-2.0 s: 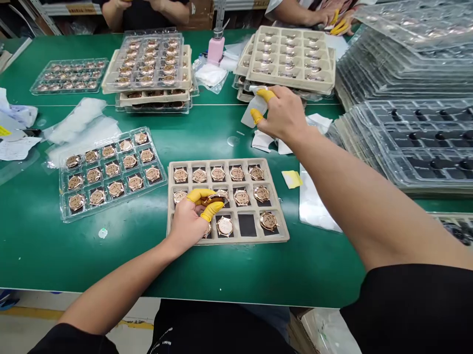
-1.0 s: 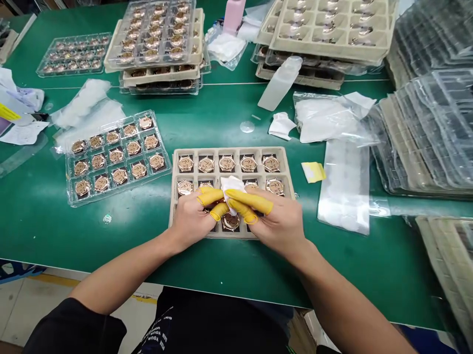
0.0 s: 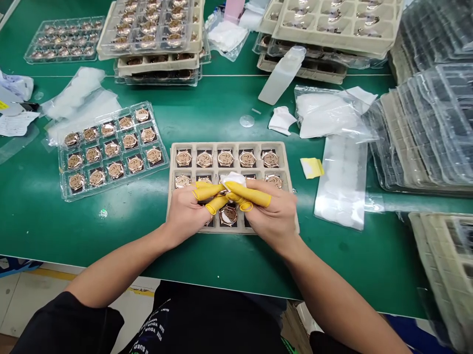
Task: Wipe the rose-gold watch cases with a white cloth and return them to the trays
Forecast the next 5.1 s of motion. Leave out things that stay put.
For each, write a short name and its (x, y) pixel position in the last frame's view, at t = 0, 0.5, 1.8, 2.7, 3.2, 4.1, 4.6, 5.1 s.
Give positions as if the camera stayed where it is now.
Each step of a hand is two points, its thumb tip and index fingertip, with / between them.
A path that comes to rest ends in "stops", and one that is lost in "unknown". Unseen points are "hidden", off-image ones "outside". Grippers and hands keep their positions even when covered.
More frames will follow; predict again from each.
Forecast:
white wiping cloth: (234, 180) (238, 179) (238, 184) (246, 184) (236, 191) (330, 146) (322, 158) (315, 168)
rose-gold watch case: (224, 192) (224, 189) (224, 185) (222, 185) (219, 184) (227, 206) (253, 211) (250, 213)
left hand: (227, 200)/(232, 193) (229, 196)/(226, 186) (229, 197)/(225, 186) (228, 191)/(221, 186) (228, 188)/(220, 183) (240, 210)/(237, 203) (254, 198)/(252, 197) (226, 216)/(227, 211)
right hand: (243, 195)/(228, 189) (243, 192)/(231, 186) (240, 191)/(233, 182) (252, 177)/(253, 171) (235, 188)/(234, 180) (348, 140)/(351, 127) unknown

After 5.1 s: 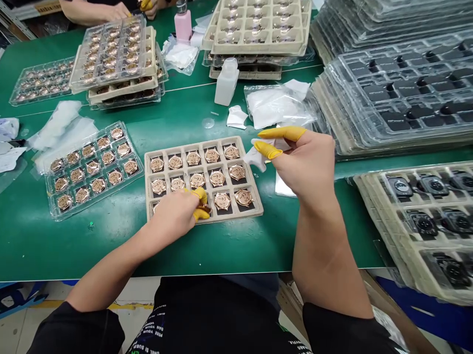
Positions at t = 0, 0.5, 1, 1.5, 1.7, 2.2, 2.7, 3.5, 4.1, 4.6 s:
white wiping cloth: (256, 155) (197, 170) (201, 181) (200, 176) (204, 177) (199, 177) (197, 180) (216, 189) (207, 186) (232, 153)
rose-gold watch case: (202, 206) (195, 180) (196, 186) (194, 181) (196, 184) (192, 191) (207, 193) (195, 183) (196, 181) (198, 209)
left hand: (201, 209)/(201, 205) (200, 187)/(200, 179) (197, 193)/(201, 184) (199, 185)/(198, 179) (199, 191)/(203, 186) (197, 190)/(201, 189) (201, 195)/(201, 185) (199, 188)/(199, 180) (202, 191)/(197, 181) (203, 210)/(208, 204)
right hand: (254, 148)/(257, 135) (209, 179)/(201, 170) (213, 188)/(194, 185) (206, 182)/(197, 177) (215, 187)/(198, 185) (212, 187)/(194, 183) (211, 186)/(195, 185) (203, 181)/(209, 190) (216, 183)/(207, 179) (240, 148)/(237, 147)

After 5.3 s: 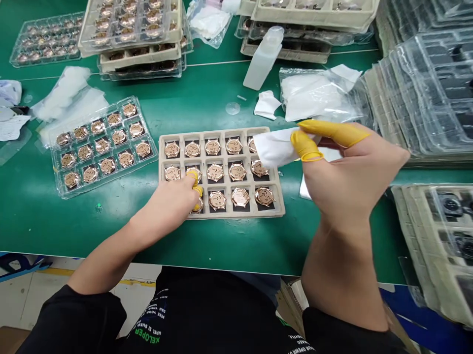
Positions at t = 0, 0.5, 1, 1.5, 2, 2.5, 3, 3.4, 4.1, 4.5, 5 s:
white wiping cloth: (276, 148) (240, 156) (225, 168) (226, 167) (225, 166) (228, 173) (228, 152) (227, 160) (222, 168) (223, 166) (237, 178)
rose-gold watch case: (196, 203) (208, 169) (212, 178) (212, 174) (205, 165) (216, 175) (200, 162) (203, 169) (211, 180) (207, 177) (202, 167)
left hand: (187, 198)/(186, 203) (212, 173)/(216, 168) (215, 184)/(221, 176) (213, 181)/(217, 173) (214, 169)/(207, 165) (210, 182)/(220, 172) (209, 169)/(204, 160) (218, 175)/(212, 168) (219, 185)/(221, 175) (223, 182)/(220, 172) (218, 174)/(210, 166)
right hand: (292, 139)/(296, 127) (252, 165)/(250, 152) (236, 180)/(216, 173) (231, 179)/(217, 171) (234, 170)/(228, 160) (243, 178)/(228, 171) (235, 166)/(232, 162) (234, 177)/(223, 170) (228, 181)/(216, 172) (230, 180)/(219, 170) (238, 162)/(233, 164)

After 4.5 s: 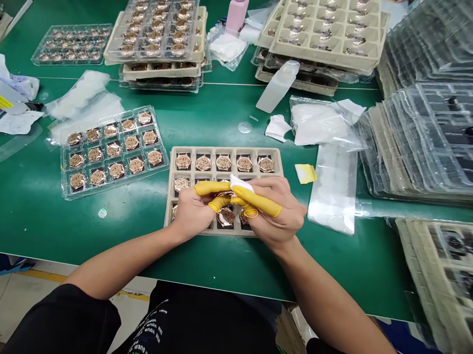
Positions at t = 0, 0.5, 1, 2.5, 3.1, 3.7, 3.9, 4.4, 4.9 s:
white wiping cloth: (240, 184) (251, 196) (234, 206) (284, 171) (280, 182) (272, 193) (271, 186) (242, 180) (237, 180)
rose-gold watch case: (225, 194) (222, 183) (230, 184) (204, 218) stops
rose-gold watch case: (175, 211) hidden hidden hidden (181, 218) (232, 182) (228, 184) stops
left hand: (239, 199)/(235, 188) (233, 191)/(224, 181) (241, 201)/(232, 189) (208, 214)/(214, 215) (169, 216)/(175, 217) (237, 177)/(230, 173) (235, 188)/(223, 180) (234, 195)/(236, 185) (234, 194)/(234, 184)
right hand: (244, 198)/(238, 187) (254, 181)/(247, 182) (243, 192)/(236, 187) (300, 164)/(308, 149) (296, 177)/(293, 160) (291, 187)/(279, 174) (280, 178)/(279, 166) (252, 194)/(239, 185) (247, 186)/(240, 184)

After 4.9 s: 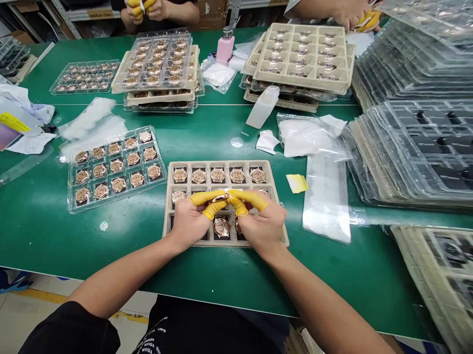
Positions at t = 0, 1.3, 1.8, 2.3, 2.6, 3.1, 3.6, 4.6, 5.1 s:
white wiping cloth: (230, 192) (235, 222) (235, 193) (230, 206) (236, 212) (231, 210) (247, 192) (229, 200) (242, 186)
rose-gold watch case: (221, 198) (224, 205) (223, 202) (224, 200) (211, 192) (224, 198) (218, 195) (213, 197) (213, 193)
left hand: (228, 205)/(228, 195) (217, 205)/(225, 207) (230, 207)/(229, 199) (230, 207)/(226, 196) (227, 199)/(215, 191) (234, 211)/(222, 200) (223, 196)/(215, 189) (231, 213)/(217, 197) (220, 195)/(208, 184)
right hand: (240, 197)/(233, 195) (234, 199)/(228, 209) (244, 208)/(229, 201) (240, 202)/(231, 198) (240, 198)/(237, 203) (242, 204)/(233, 200) (253, 188)/(252, 187) (229, 200)/(223, 198) (256, 184)/(252, 176)

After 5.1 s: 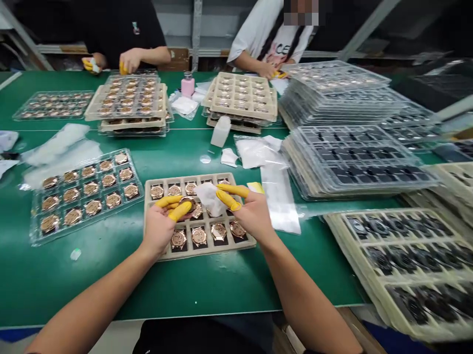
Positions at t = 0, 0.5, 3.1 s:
white wiping cloth: (209, 198) (200, 220) (233, 185)
rose-gold watch case: (188, 206) (193, 206) (156, 244)
left hand: (191, 207)/(182, 199) (199, 213)/(191, 206) (144, 225)/(135, 212)
right hand: (219, 195)/(217, 188) (197, 213)/(197, 201) (240, 195)/(236, 186)

